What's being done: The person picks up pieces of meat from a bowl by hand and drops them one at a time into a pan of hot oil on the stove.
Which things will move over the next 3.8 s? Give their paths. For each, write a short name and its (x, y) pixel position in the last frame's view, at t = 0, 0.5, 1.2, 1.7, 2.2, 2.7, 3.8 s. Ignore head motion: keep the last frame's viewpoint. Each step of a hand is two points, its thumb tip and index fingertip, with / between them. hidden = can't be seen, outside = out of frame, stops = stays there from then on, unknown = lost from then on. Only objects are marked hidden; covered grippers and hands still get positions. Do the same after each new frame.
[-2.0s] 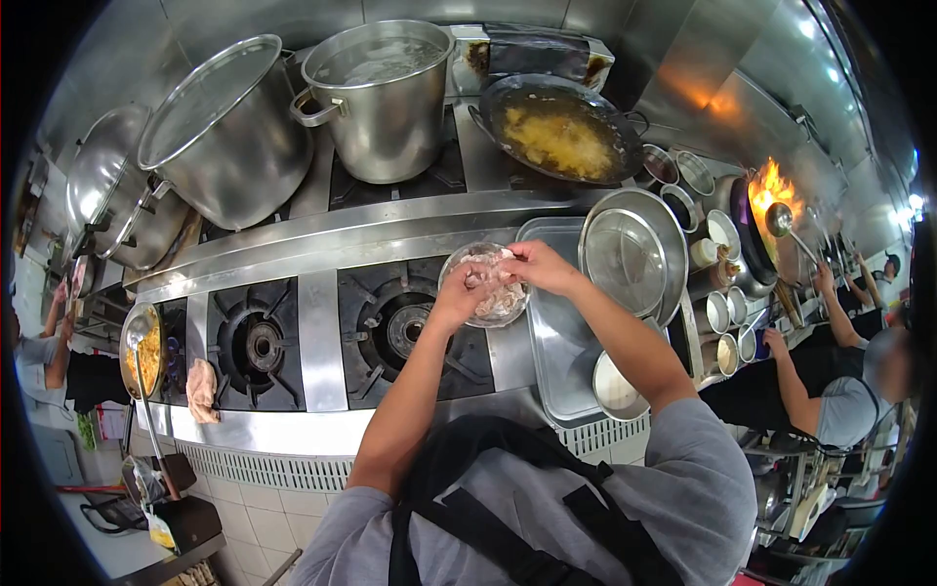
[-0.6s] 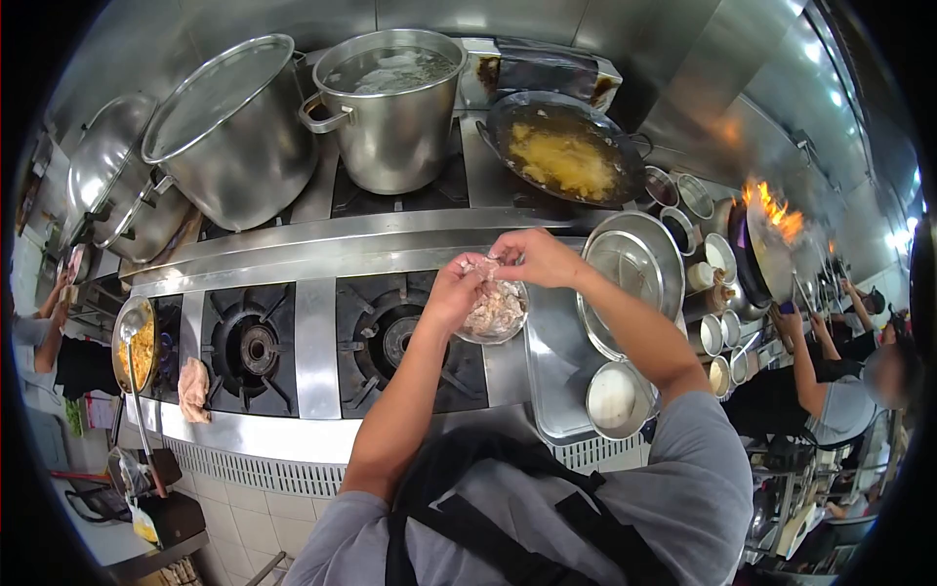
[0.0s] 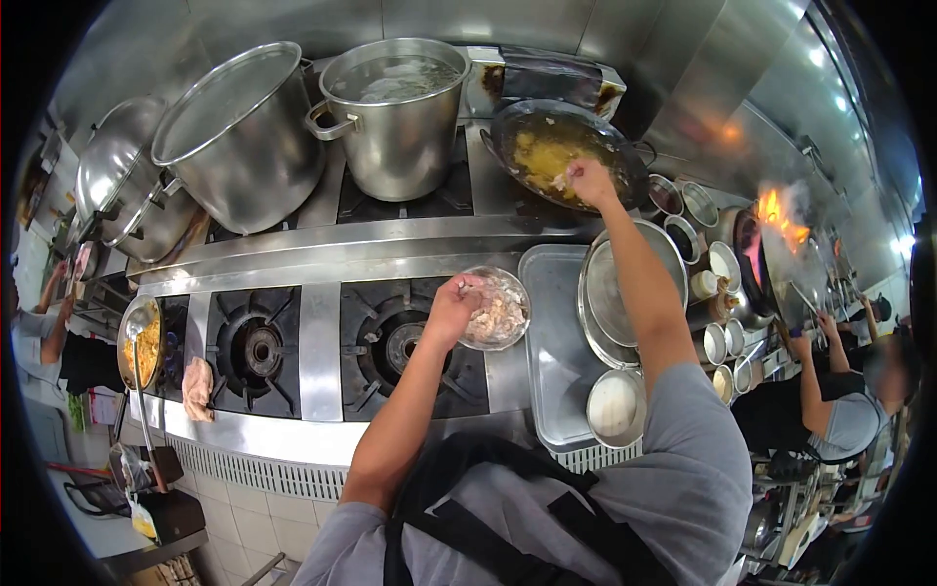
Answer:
floured meat piece: (471, 290) (506, 275) hidden hidden hidden hidden hidden
floured meat piece: hidden hidden hidden hidden (494, 286) (491, 288) (533, 157)
left hand: (482, 290)/(483, 286) (500, 271)/(499, 263) (452, 292)/(450, 291) (454, 301)/(451, 299) (486, 296)/(482, 287) (487, 295)/(480, 288) (472, 307)/(476, 300)
right hand: (569, 174)/(570, 171) (519, 285)/(519, 266) (557, 216)/(548, 205) (486, 317)/(477, 297) (502, 290)/(496, 290) (503, 289)/(501, 291) (535, 151)/(535, 149)

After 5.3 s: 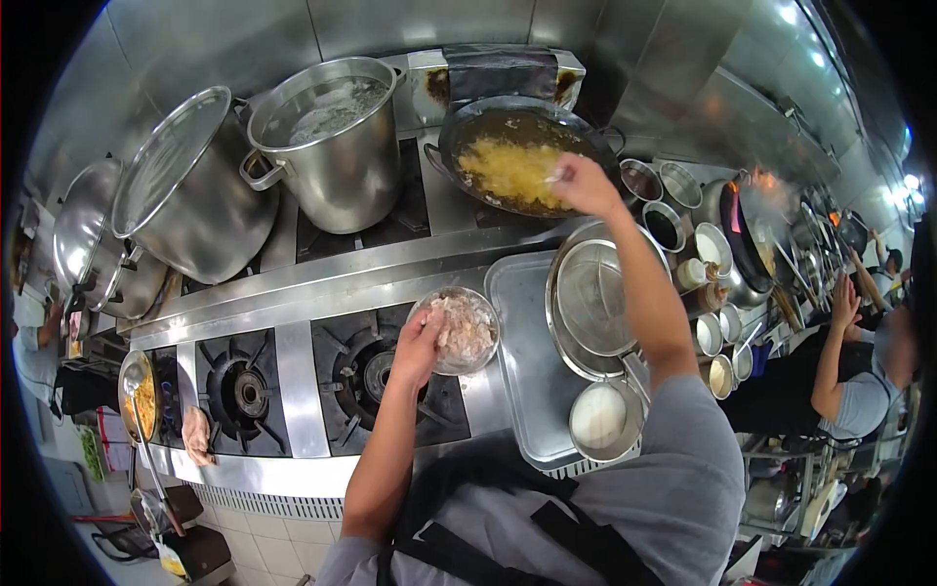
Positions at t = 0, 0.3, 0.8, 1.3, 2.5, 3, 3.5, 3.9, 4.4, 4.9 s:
floured meat piece: (558, 176) (584, 150) hidden hidden hidden hidden hidden hidden hidden hidden
floured meat piece: hidden (428, 321) (452, 329) (483, 263) hidden hidden hidden hidden hidden hidden
floured meat piece: hidden hidden hidden (451, 323) (452, 311) (496, 241) hidden hidden hidden hidden
floured meat piece: hidden hidden hidden hidden hidden hidden (419, 323) (448, 315) (571, 165) hidden
left hand: (443, 315)/(450, 313) (430, 329)/(437, 319) (463, 340)/(466, 321) (462, 337)/(460, 322) (449, 332)/(440, 316) (444, 318)/(445, 308) (426, 326)/(429, 315) (436, 311)/(446, 315) (427, 334)/(429, 321) (441, 328)/(438, 314)
right hand: (553, 187)/(558, 180) (584, 154)/(586, 151) (482, 306)/(474, 289) (492, 248)/(494, 240) (462, 314)/(459, 303) (498, 250)/(503, 238) (574, 145)/(574, 140) (449, 322)/(444, 305) (570, 164)/(569, 158) (494, 257)/(485, 249)

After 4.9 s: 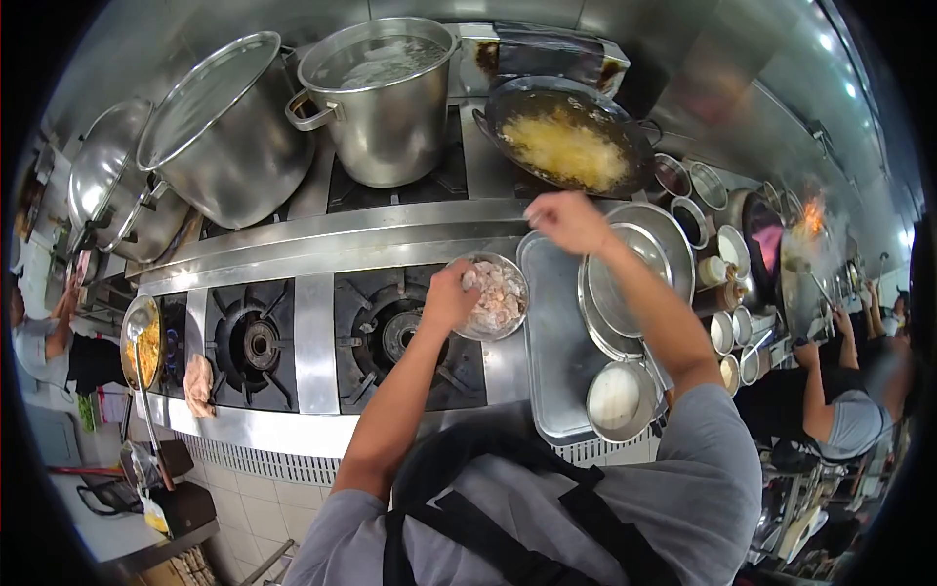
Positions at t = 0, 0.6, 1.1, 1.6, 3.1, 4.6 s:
floured meat piece: hidden (490, 273) (495, 269) (601, 134) hidden hidden
floured meat piece: hidden hidden hidden (445, 289) (581, 121) hidden
left hand: (475, 289)/(473, 274) (476, 289)/(471, 280) (473, 288)/(476, 277) (460, 290)/(461, 286) (463, 297)/(464, 286) (443, 284)/(446, 279)
right hand: (539, 222)/(530, 213) (492, 269)/(493, 279) (507, 258)/(502, 264) (610, 130)/(607, 129) (581, 123)/(581, 119) (549, 88)/(550, 88)

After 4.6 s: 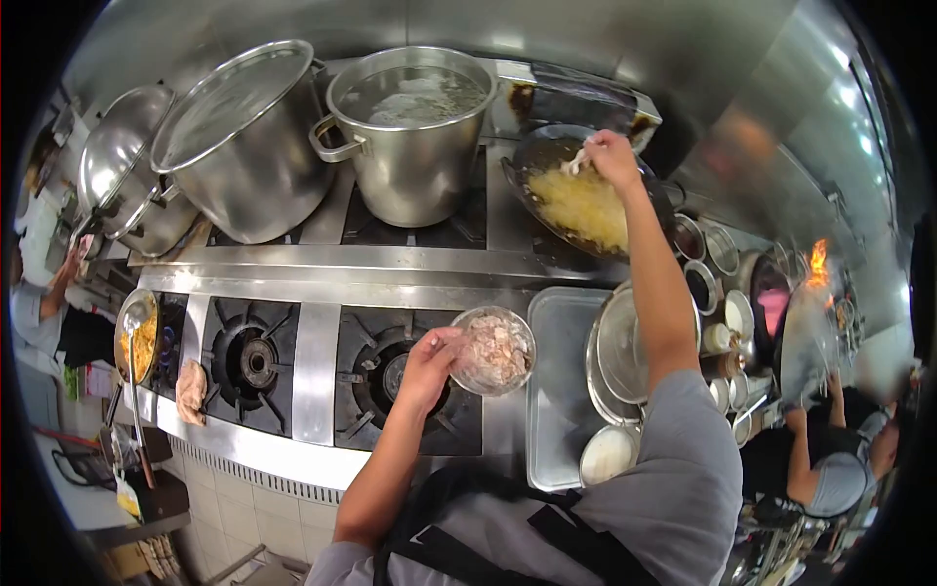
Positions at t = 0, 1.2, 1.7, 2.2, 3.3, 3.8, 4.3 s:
floured meat piece: hidden (574, 251) (603, 212) hidden hidden hidden hidden
floured meat piece: hidden hidden hidden (492, 339) (629, 230) hidden hidden
floured meat piece: hidden hidden hidden hidden hidden (508, 323) (538, 289)
left hand: (455, 341)/(459, 336) (497, 338)/(496, 330) (487, 356)/(494, 336) (487, 352)/(490, 338) (483, 355)/(486, 342) (496, 332)/(495, 318) (475, 339)/(477, 330)
right hand: (584, 146)/(584, 146) (576, 261)/(576, 253) (598, 219)/(594, 209) (499, 359)/(496, 334) (620, 227)/(628, 220) (511, 344)/(511, 324) (545, 294)/(542, 289)

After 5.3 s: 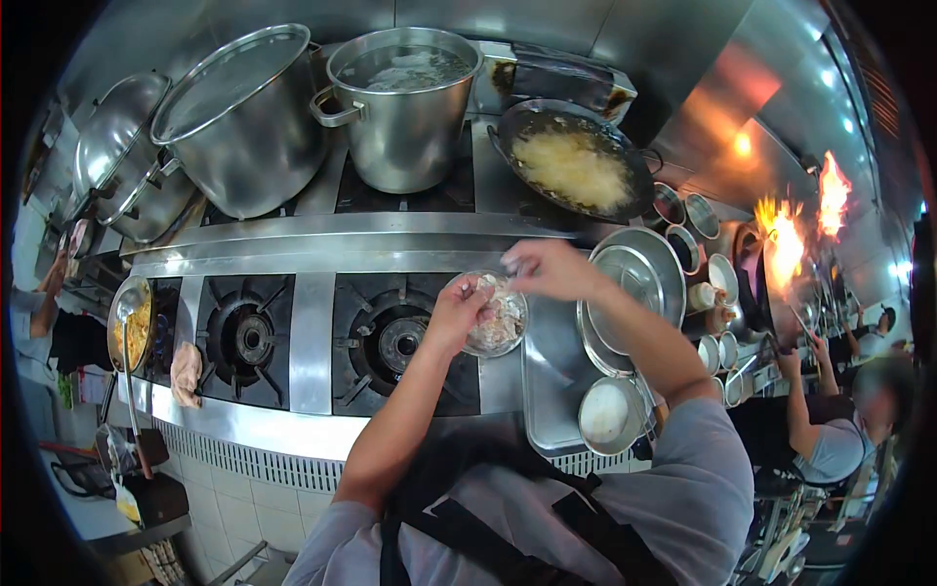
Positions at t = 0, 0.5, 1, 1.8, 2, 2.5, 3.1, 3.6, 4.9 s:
floured meat piece: (488, 286) (555, 224) (625, 143) hidden hidden hidden hidden hidden hidden
floured meat piece: hidden hidden (471, 296) (524, 250) (545, 148) hidden hidden hidden hidden
floured meat piece: hidden hidden hidden hidden hidden hidden (470, 292) (554, 176) hidden
floured meat piece: hidden hidden hidden hidden hidden hidden (445, 297) (454, 295) (533, 196)
left hand: (489, 291)/(491, 285) (482, 304)/(480, 301) (478, 303)/(478, 295) (498, 302)/(492, 279) (474, 322)/(474, 303) (478, 317)/(481, 308) (455, 304)/(454, 290) (455, 300)/(459, 285) (488, 275)/(485, 269)
right hand: (519, 278)/(514, 260) (561, 222)/(560, 222) (620, 147)/(624, 145) (531, 249)/(529, 240) (545, 151)/(549, 146) (527, 215)/(526, 210) (478, 296)/(475, 284) (560, 174)/(554, 177) (545, 189)/(544, 187)

